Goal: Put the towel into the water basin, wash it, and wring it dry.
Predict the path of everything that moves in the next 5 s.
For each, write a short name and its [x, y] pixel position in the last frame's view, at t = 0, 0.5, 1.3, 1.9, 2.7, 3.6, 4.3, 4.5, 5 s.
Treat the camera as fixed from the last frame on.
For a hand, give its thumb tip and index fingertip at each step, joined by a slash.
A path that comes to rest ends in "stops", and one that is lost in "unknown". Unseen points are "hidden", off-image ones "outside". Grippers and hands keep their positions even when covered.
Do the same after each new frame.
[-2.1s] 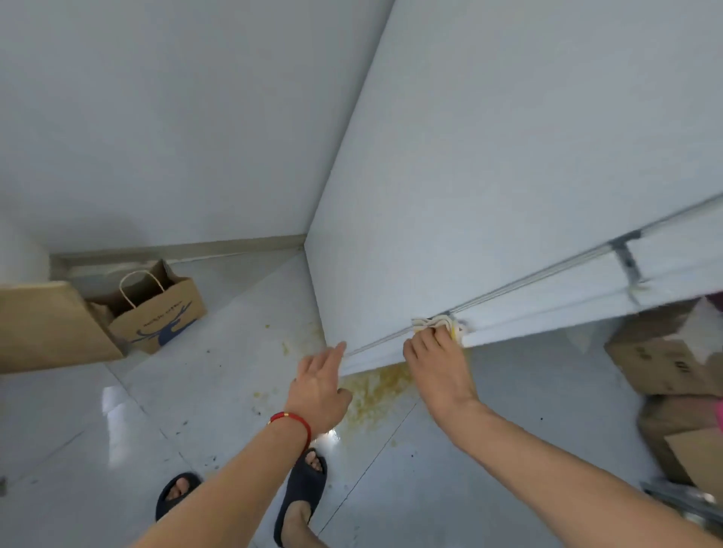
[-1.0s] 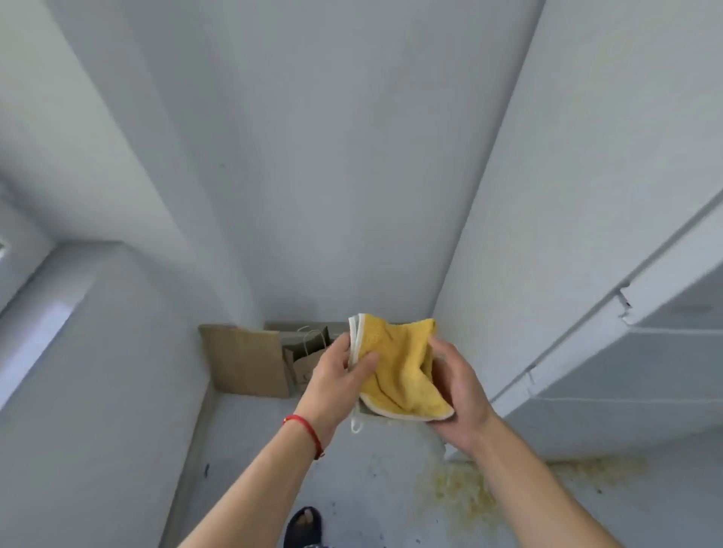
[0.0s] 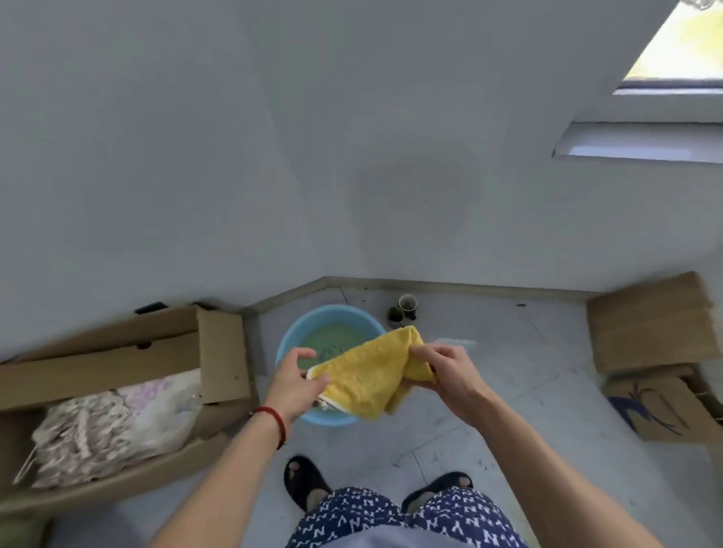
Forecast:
yellow towel with white trim: [368, 373] [313, 353] [340, 357] [338, 368] [335, 369] [332, 361] [332, 354] [324, 355] [326, 344]
left hand: [329, 380]/[318, 358] [269, 359]/[275, 340] [327, 359]/[331, 367] [320, 366]/[326, 371] [321, 359]/[329, 366] [326, 356]/[341, 368] [331, 357]/[333, 342] [324, 357]/[324, 344] [342, 356]/[333, 337]
right hand: [413, 347]/[402, 358] [359, 332]/[348, 331] [337, 351]/[341, 357] [342, 355]/[343, 349] [338, 357]/[332, 360] [327, 351]/[330, 360] [337, 378]/[331, 338] [328, 363]/[329, 353] [328, 350]/[316, 335]

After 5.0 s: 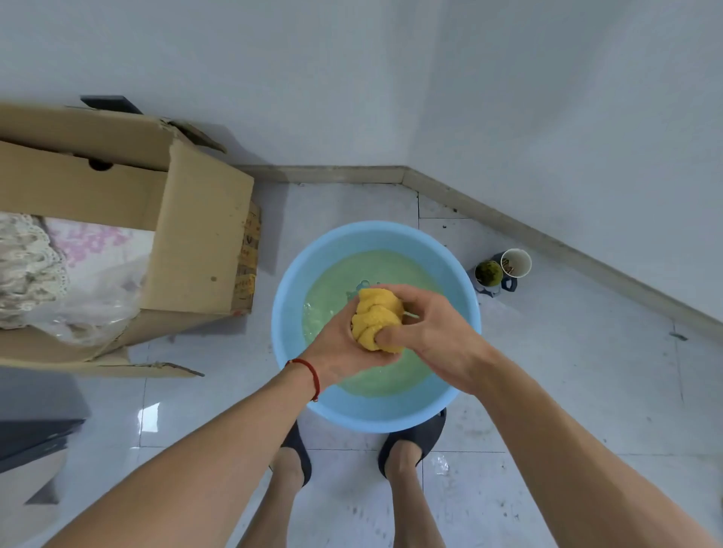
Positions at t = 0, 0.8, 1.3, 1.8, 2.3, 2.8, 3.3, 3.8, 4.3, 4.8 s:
yellow towel with white trim: [376, 319] [378, 346] [386, 353] [376, 352] [399, 364] [398, 367] [397, 370] [396, 373] [383, 336] [379, 337]
left hand: [398, 355]/[393, 306] [356, 343]/[359, 343] [359, 342]/[376, 341] [367, 374]/[366, 362] [384, 339]/[399, 332] [348, 323]/[354, 324] [362, 370]/[361, 355] [400, 311]/[405, 322] [360, 322]/[372, 321] [359, 332]/[365, 337]
right hand: [377, 342]/[365, 293] [373, 365]/[380, 354] [376, 329]/[379, 334] [383, 368]/[385, 356] [405, 323]/[357, 347] [361, 356]/[369, 358] [389, 335]/[381, 302] [376, 412]/[353, 387] [370, 358]/[384, 359] [381, 349]/[392, 329]

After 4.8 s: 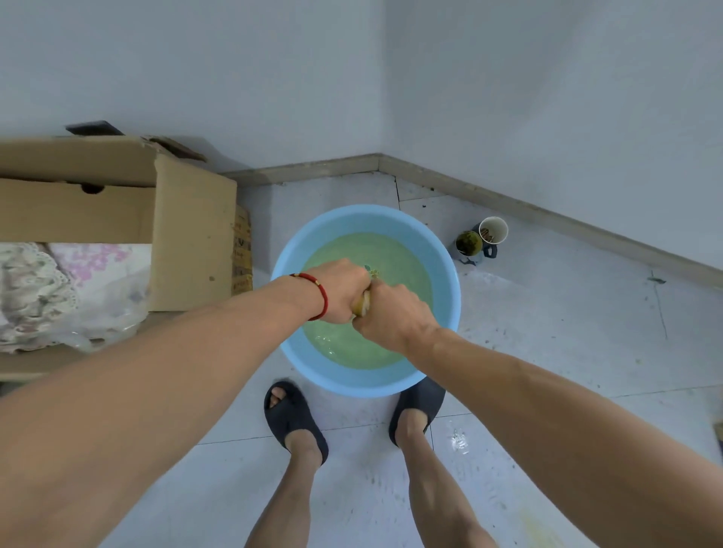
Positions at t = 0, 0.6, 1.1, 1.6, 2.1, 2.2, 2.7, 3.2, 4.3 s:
yellow towel with white trim: [361, 303] [274, 275] hidden hidden hidden hidden hidden hidden [441, 339]
left hand: [343, 301]/[348, 304] [168, 298]/[202, 173] unknown
right hand: [364, 313]/[372, 296] [308, 287]/[282, 319] unknown

